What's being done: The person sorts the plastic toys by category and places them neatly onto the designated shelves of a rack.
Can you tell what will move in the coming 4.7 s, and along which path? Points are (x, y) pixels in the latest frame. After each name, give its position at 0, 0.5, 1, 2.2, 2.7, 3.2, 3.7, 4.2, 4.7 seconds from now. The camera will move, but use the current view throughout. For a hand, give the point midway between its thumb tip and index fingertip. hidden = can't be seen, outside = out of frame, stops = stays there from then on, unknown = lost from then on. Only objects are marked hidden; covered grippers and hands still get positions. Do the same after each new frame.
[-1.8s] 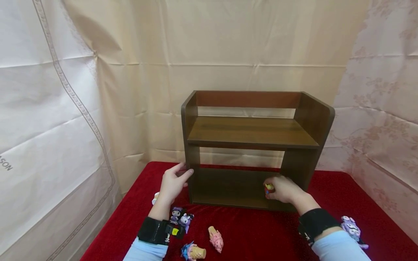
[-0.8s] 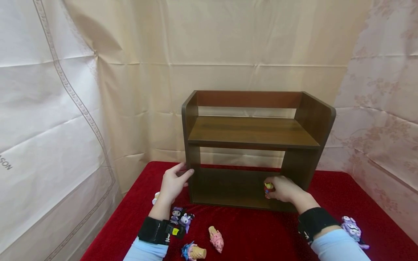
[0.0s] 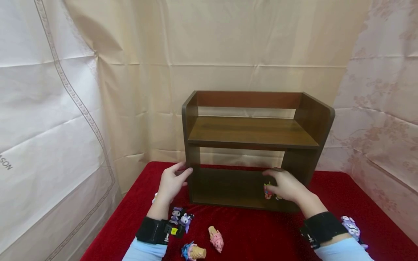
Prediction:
left hand: (190, 165) (186, 160) (187, 161) (180, 173) (171, 174) (166, 181) (163, 186) (162, 192) (158, 197)
right hand: (264, 180) (273, 168) (315, 160) (305, 164) (307, 164) (308, 170) stops

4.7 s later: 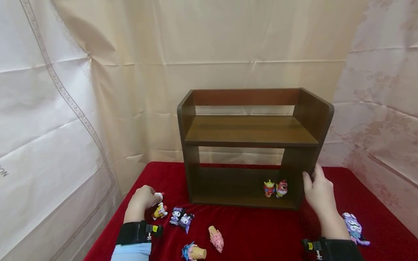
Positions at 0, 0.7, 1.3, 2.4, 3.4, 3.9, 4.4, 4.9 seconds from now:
blue and white sundae figurine with red top: (158, 198) (158, 195) (168, 186) (178, 187) (189, 190) (202, 187) (216, 183) (237, 183)
left hand: (158, 198) (159, 196) (169, 186) (182, 186) (194, 190) (206, 187) (220, 183) (239, 182)

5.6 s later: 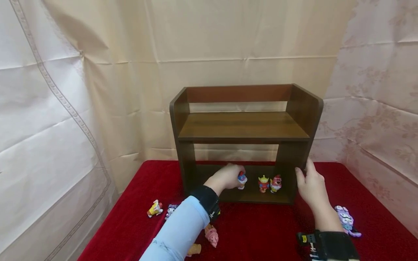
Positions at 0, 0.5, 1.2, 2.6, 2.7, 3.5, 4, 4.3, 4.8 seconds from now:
blue and white sundae figurine with red top: (242, 180) (247, 183) stops
left hand: (244, 180) (249, 183) (250, 185) (250, 182) (251, 182) (252, 173) (243, 179) (233, 179) (210, 174)

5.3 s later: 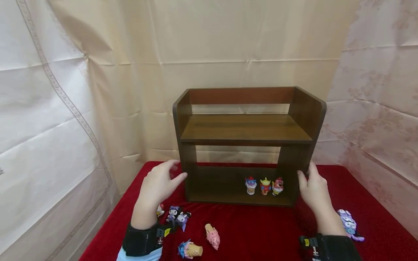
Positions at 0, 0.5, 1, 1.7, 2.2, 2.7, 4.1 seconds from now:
pink and white sundae figurine in yellow cup: (160, 210) (160, 210) (160, 210) (160, 210) (156, 211) (162, 204) (172, 190)
left hand: (183, 171) (170, 177) (168, 189) (165, 203) (164, 207) (168, 197) (177, 184)

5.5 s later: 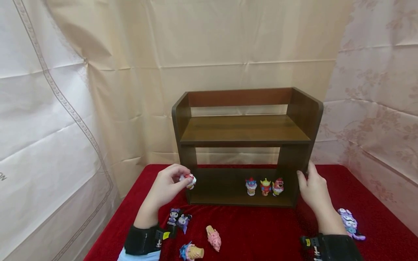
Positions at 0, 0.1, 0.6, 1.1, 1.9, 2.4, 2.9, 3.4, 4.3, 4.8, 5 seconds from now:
pink and white sundae figurine in yellow cup: (189, 181) (190, 181) (195, 184) (202, 185) (213, 185) (219, 184) (224, 182) (226, 183) (230, 187) stops
left hand: (192, 178) (193, 178) (199, 181) (206, 183) (219, 183) (224, 182) (229, 180) (230, 181) (233, 185) stops

